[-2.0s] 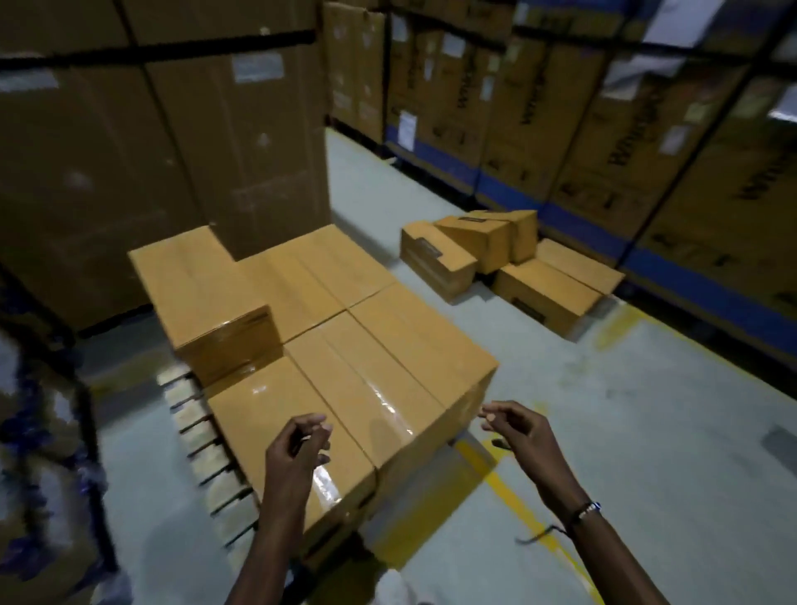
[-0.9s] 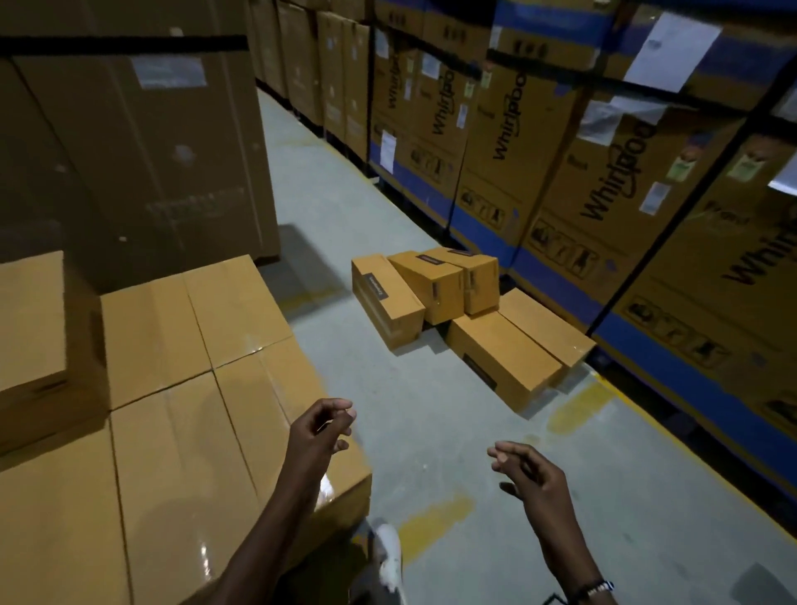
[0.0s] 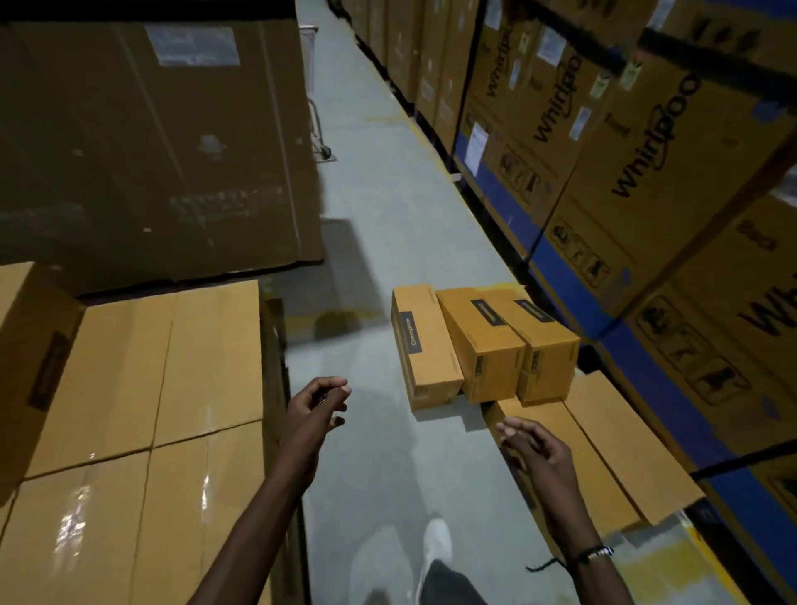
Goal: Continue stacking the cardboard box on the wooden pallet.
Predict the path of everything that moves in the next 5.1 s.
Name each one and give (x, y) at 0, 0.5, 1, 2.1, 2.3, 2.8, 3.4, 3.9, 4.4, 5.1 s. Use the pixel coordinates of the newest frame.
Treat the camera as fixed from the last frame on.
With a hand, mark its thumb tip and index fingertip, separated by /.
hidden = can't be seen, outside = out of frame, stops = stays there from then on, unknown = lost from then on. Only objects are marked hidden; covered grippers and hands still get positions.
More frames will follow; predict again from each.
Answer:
Crompton ceiling fan cardboard box: (425, 346) (425, 346) (425, 346) (420, 338) (415, 340) (394, 346) (385, 356) (395, 346) (391, 308) (393, 307)
left hand: (346, 387)/(347, 385) (383, 301)/(382, 301) (396, 283)/(396, 285) (434, 340)/(422, 332) (434, 336)/(417, 332) (413, 330)/(387, 327) (387, 339)/(366, 336) (387, 329)/(369, 327) (381, 284)/(358, 288) (376, 288)/(361, 293)
right hand: (508, 433)/(502, 425) (482, 310)/(479, 306) (450, 291)/(449, 286) (435, 323)/(444, 329) (433, 330)/(442, 329) (419, 339)/(423, 341) (419, 343)/(423, 346) (422, 319)/(426, 322) (418, 259)/(421, 260) (424, 235)/(424, 236)

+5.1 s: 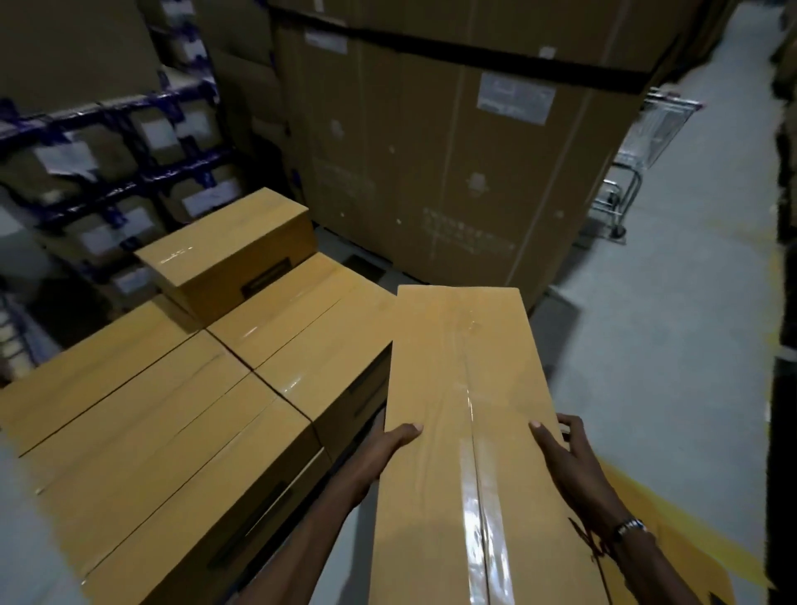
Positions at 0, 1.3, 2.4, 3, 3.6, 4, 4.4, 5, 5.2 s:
Crompton ceiling fan cardboard box: (473, 449) (345, 365) (329, 335) (330, 316) (324, 321) (323, 318) (323, 312) (320, 300) (323, 298)
left hand: (420, 427)/(412, 414) (204, 326)/(209, 316) (195, 265)/(210, 264) (214, 256)/(227, 251) (218, 265)/(227, 258) (219, 271)/(227, 257) (219, 272)/(227, 258) (175, 308)/(194, 270) (180, 307)/(195, 277)
right hand: (535, 421)/(545, 419) (321, 330)/(343, 332) (268, 287)/(291, 298) (270, 279)/(288, 289) (271, 285)/(287, 292) (275, 282)/(289, 290) (254, 292)/(285, 295) (219, 314)/(255, 317) (225, 312)/(260, 315)

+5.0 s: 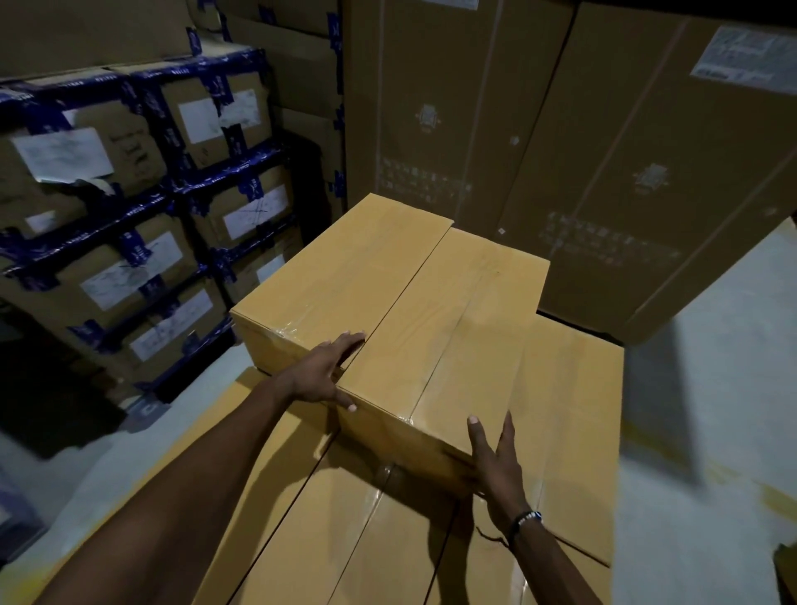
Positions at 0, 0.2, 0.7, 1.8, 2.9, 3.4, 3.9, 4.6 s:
Crompton ceiling fan cardboard box: (448, 343) (450, 339) (451, 334) (439, 320) (439, 320) (439, 320) (439, 320) hidden
left hand: (355, 407)/(362, 333) (358, 403)/(363, 344) (363, 395)/(362, 340) (572, 372)/(505, 345) unknown
right hand: (472, 417)/(509, 408) (474, 409)/(511, 403) (477, 401)/(512, 394) outside/(770, 341) unknown

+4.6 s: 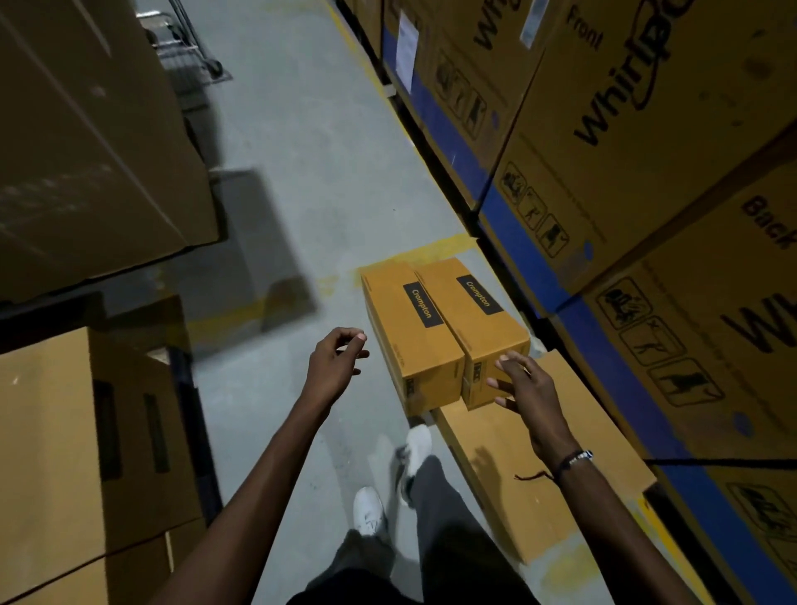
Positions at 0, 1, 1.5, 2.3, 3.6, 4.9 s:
Crompton ceiling fan cardboard box: (412, 334) (408, 329) (404, 336) (385, 350) (370, 373) (365, 370)
left hand: (362, 334)/(364, 337) (399, 315)/(394, 312) (411, 324)/(395, 317) (412, 321)/(379, 317) (376, 345)/(352, 341) (342, 341)/(328, 340)
right hand: (503, 358)/(504, 349) (426, 314)/(432, 310) (423, 315)/(429, 310) (411, 325)/(409, 321) (385, 342)/(395, 343) (379, 349)/(397, 336)

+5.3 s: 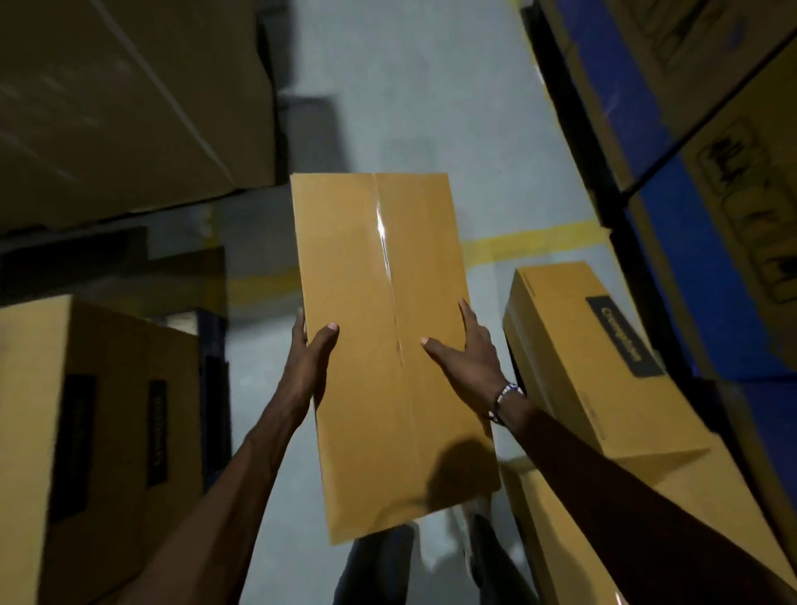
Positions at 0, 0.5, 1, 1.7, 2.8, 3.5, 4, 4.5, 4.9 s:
Crompton ceiling fan cardboard box: (392, 349) outside hidden hidden outside outside outside outside outside
left hand: (335, 327)/(321, 307) outside unknown
right hand: (425, 338)/(464, 298) (224, 541)/(213, 337) unknown

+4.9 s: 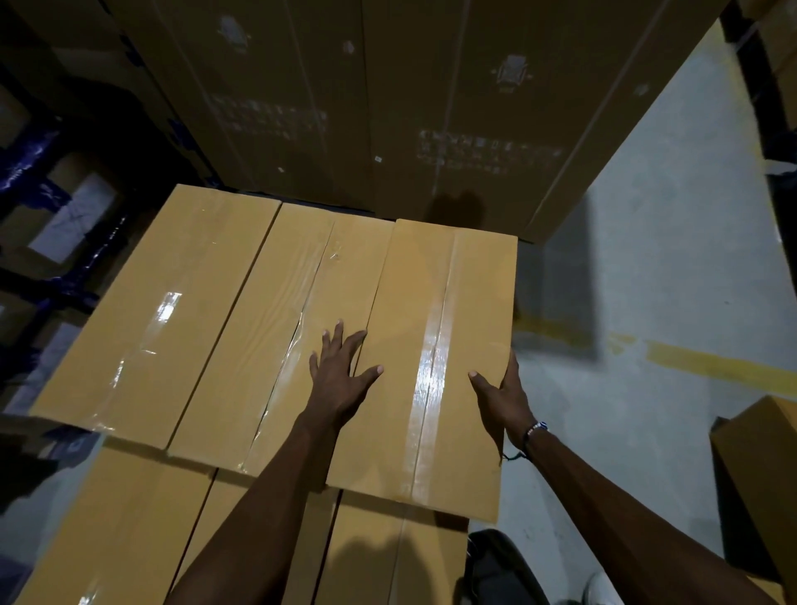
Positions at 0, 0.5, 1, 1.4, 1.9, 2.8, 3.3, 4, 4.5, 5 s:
Crompton ceiling fan cardboard box: (433, 362) (435, 362) (435, 368) (432, 371) (433, 375) (446, 375) (479, 406) hidden hidden hidden
left hand: (382, 365)/(364, 333) (362, 451)/(353, 391) (327, 497)/(343, 421) (323, 499)/(342, 426) (322, 501)/(343, 430) (336, 496)/(346, 438) (551, 465)/(537, 470) outside outside outside
right hand: (470, 373)/(498, 348) (464, 425)/(493, 381) (459, 454)/(497, 398) (459, 461)/(496, 402) (458, 479)/(498, 408) (484, 470)/(505, 402) (706, 528)/(708, 486) outside outside outside

